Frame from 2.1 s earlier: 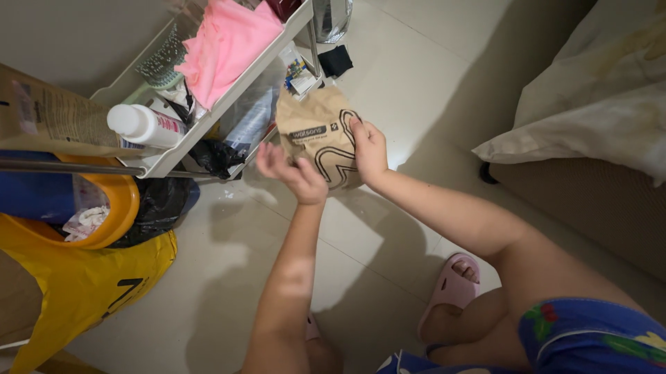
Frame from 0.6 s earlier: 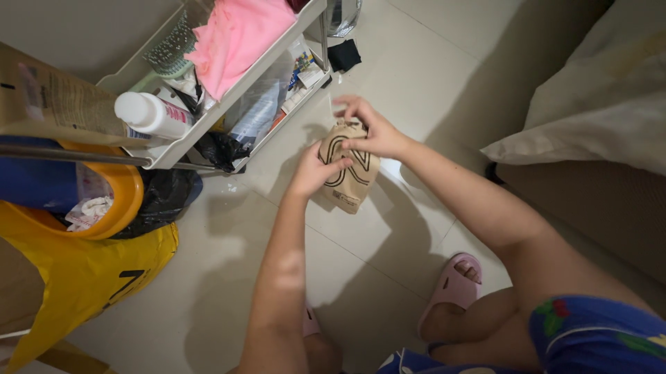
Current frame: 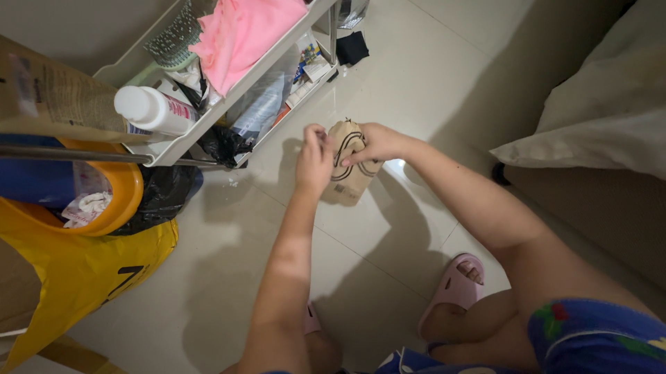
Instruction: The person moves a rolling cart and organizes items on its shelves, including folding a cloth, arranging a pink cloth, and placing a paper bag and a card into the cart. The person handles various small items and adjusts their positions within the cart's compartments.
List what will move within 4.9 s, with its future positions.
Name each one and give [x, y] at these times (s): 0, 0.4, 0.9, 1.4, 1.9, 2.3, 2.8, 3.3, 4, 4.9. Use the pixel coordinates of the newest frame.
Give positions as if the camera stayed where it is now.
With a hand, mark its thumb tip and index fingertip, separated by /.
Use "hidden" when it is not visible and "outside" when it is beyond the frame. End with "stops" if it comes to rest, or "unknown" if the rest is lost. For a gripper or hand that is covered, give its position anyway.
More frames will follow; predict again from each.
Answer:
brown paper bag: [351, 164] [349, 144] [352, 157] [353, 168] [326, 147] [271, 169] [237, 204] [209, 202] [316, 152] [332, 159]
translucent plastic pouch: [264, 104] [264, 104] [264, 104] [264, 104] [264, 104] [264, 104] [264, 104] [264, 104] [264, 104] [253, 147]
left hand: [330, 136]/[321, 131] [309, 132]/[296, 115] [312, 130]/[299, 113] [301, 125]/[296, 107] [280, 136]/[268, 130] [236, 185]/[228, 190] [45, 265]/[40, 258] [52, 265]/[19, 265] [268, 158]/[241, 143] [248, 154]/[238, 138]
right hand: [347, 166]/[343, 148] [357, 147]/[357, 128] [358, 158]/[358, 140] [363, 168]/[363, 148] [337, 145]/[333, 125] [276, 177]/[262, 147] [253, 210]/[234, 177] [216, 198]/[205, 157] [325, 157]/[324, 123] [357, 152]/[346, 139]

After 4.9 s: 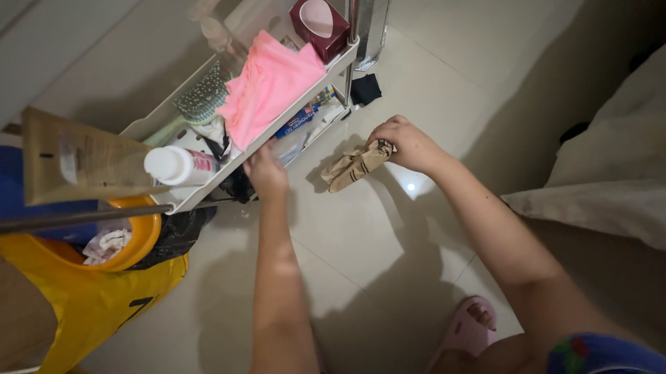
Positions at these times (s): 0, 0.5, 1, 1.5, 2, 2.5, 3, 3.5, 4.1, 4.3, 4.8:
brown paper bag: [356, 164] [359, 159] [365, 143] [358, 157] [356, 161] [362, 171] [339, 174] [356, 177] [347, 175] [361, 155] [365, 162]
translucent plastic pouch: [288, 148] [278, 147] [364, 174] [379, 197] [386, 193] [386, 193] [384, 191] [383, 191] [374, 188] [383, 172] [384, 173]
white tiered rolling cart: [248, 119] [248, 119] [248, 119] [248, 119] [248, 119] [248, 119] [248, 119] [248, 119] [248, 119] [248, 119] [289, 144]
left hand: [274, 157]/[266, 142] [250, 149]/[246, 139] [336, 170]/[331, 154] [348, 210]/[344, 177] [356, 206]/[350, 183] [361, 187]/[356, 188] [356, 185]/[360, 175] [359, 197]/[349, 172] [313, 167]/[302, 155] [311, 177]/[299, 156] [308, 191]/[318, 171]
right hand: [380, 158]/[370, 145] [387, 159]/[376, 138] [374, 148]/[382, 124] [381, 169]/[378, 148] [380, 172]/[377, 151] [376, 176]/[368, 165] [376, 206]/[345, 168] [380, 201]/[364, 178] [378, 187]/[365, 168] [392, 168]/[379, 151] [399, 167]/[385, 154]

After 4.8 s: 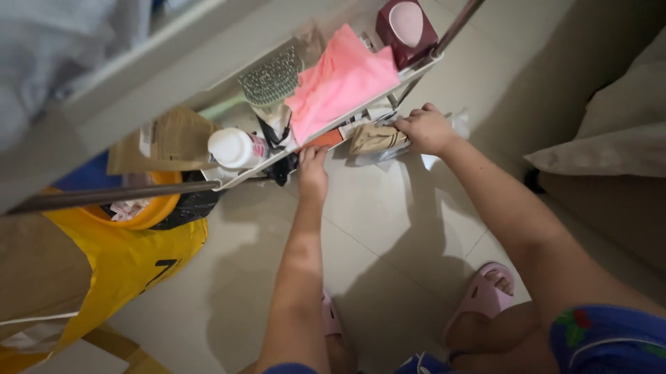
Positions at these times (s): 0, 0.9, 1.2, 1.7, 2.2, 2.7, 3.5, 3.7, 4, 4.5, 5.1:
brown paper bag: [377, 138] [383, 107] [378, 132] [367, 143] [363, 156] [364, 158] [372, 139] [373, 138] [376, 136] [376, 125] [389, 109]
translucent plastic pouch: [395, 151] [392, 124] [399, 148] [382, 159] [383, 165] [384, 163] [387, 153] [387, 152] [391, 152] [387, 146] [395, 136]
orange notebook: [325, 139] [325, 139] [325, 139] [325, 139] [325, 139] [335, 145] [319, 163] [329, 166] [329, 166] [329, 166] [325, 179]
white tiered rolling cart: [300, 114] [317, 106] [338, 116] stops
left hand: [317, 166]/[328, 146] [326, 153]/[328, 145] [306, 163]/[290, 154] [308, 157]/[298, 155] [304, 127]/[316, 125] [300, 129]/[319, 123] [309, 187]/[317, 187] [331, 192]/[342, 199] [385, 209]/[379, 204] [325, 167]/[315, 159] [323, 178]/[294, 179]
right hand: [412, 146]/[398, 131] [399, 120]/[400, 100] [414, 141]/[403, 124] [402, 146]/[382, 131] [393, 149]/[372, 144] [394, 146]/[372, 145] [403, 132]/[391, 129] [407, 127]/[392, 126] [409, 136]/[396, 127] [410, 133]/[403, 122] [419, 127]/[412, 108]

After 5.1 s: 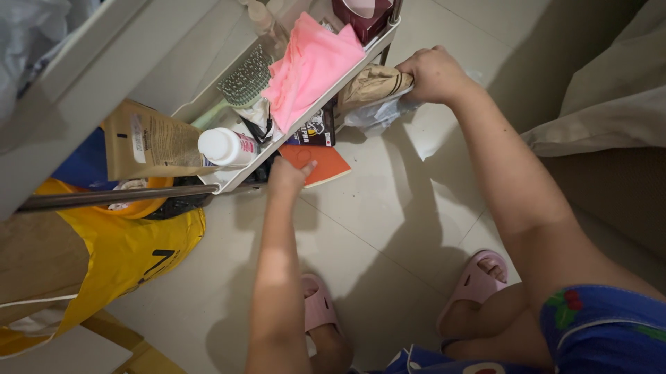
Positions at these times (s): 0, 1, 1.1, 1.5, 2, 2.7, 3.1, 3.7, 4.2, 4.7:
brown paper bag: [375, 85] [375, 88] [378, 91] [384, 99] [393, 112] [402, 113] [403, 114] [410, 96] [378, 105] [369, 95]
translucent plastic pouch: [383, 112] [389, 113] [394, 115] [406, 122] [414, 136] [414, 142] [414, 144] [412, 126] [388, 137] [383, 121]
orange notebook: [317, 164] [335, 140] [338, 154] [341, 166] [341, 166] [341, 166] [341, 166] [345, 175] [362, 171] [376, 157]
left hand: [315, 163]/[287, 167] [308, 157]/[311, 149] [319, 171]/[321, 165] [338, 197]/[340, 184] [340, 205]/[339, 195] [391, 208]/[399, 185] [365, 185]/[356, 161] [342, 197]/[330, 152] [353, 182]/[358, 178] [374, 186]/[388, 184]
right hand: [407, 101]/[398, 81] [410, 102]/[406, 87] [414, 99]/[409, 89] [423, 107]/[417, 98] [427, 121]/[419, 113] [430, 133]/[426, 121] [425, 140]/[424, 123] [429, 123]/[432, 109] [404, 133]/[401, 114] [390, 135]/[388, 123]

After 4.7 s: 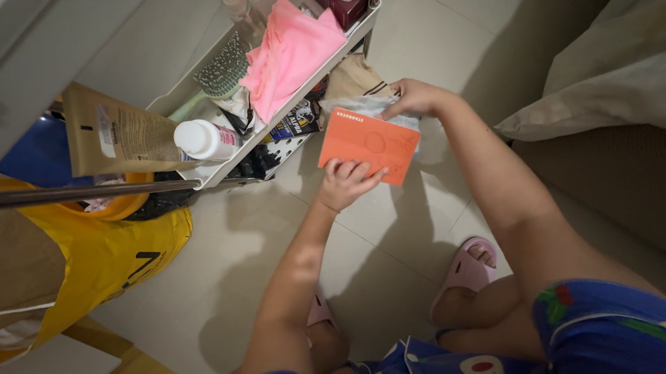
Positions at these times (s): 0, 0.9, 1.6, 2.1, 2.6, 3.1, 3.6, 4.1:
brown paper bag: [359, 80] [334, 129] [343, 128] [346, 137] [351, 129] [339, 138] [319, 108] [349, 72]
translucent plastic pouch: [375, 107] hidden [368, 150] [371, 155] [365, 159] [349, 155] [323, 128] hidden
orange notebook: [369, 145] [359, 156] [364, 164] [366, 169] [366, 174] [348, 161] [333, 128] [357, 85]
black and blue blister card: [292, 123] [292, 123] [292, 123] [292, 123] [292, 123] [292, 123] [292, 123] [297, 103]
left hand: [369, 174]/[383, 171] [344, 163]/[318, 144] [345, 172]/[330, 154] [349, 178]/[340, 160] [343, 180]/[338, 167] [340, 171]/[332, 159] [326, 138]/[298, 114] [317, 126]/[316, 113]
right hand: [383, 121]/[380, 108] [362, 166]/[349, 137] [362, 140]/[355, 131] [367, 145]/[360, 129] [371, 140]/[368, 125] [371, 175]/[357, 131] [348, 127]/[346, 101] [391, 70]/[383, 57]

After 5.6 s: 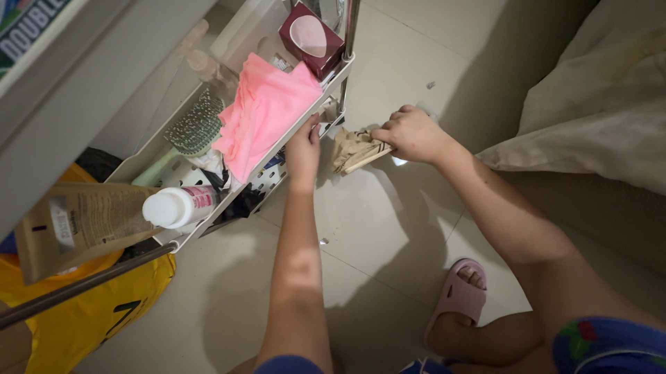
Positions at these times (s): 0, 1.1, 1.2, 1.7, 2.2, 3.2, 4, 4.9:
brown paper bag: [356, 146] [271, 141] [269, 138] [271, 148] [273, 145] hidden [259, 115] [264, 99]
orange notebook: [368, 158] [274, 147] [272, 148] [279, 155] [277, 157] [266, 151] [267, 126] [270, 117]
left hand: [316, 126]/[316, 115] [255, 158]/[239, 151] [258, 156]/[242, 151] [248, 153]/[246, 154] [252, 146]/[248, 139] [273, 135]/[266, 121] [259, 139]/[231, 108] [267, 128]/[231, 93]
right hand: [392, 148]/[382, 139] [282, 122]/[263, 107] [270, 116]/[257, 100] [290, 158]/[260, 125] [287, 160]/[256, 113] [280, 145]/[255, 87] [280, 108]/[263, 97] [284, 109]/[278, 73]

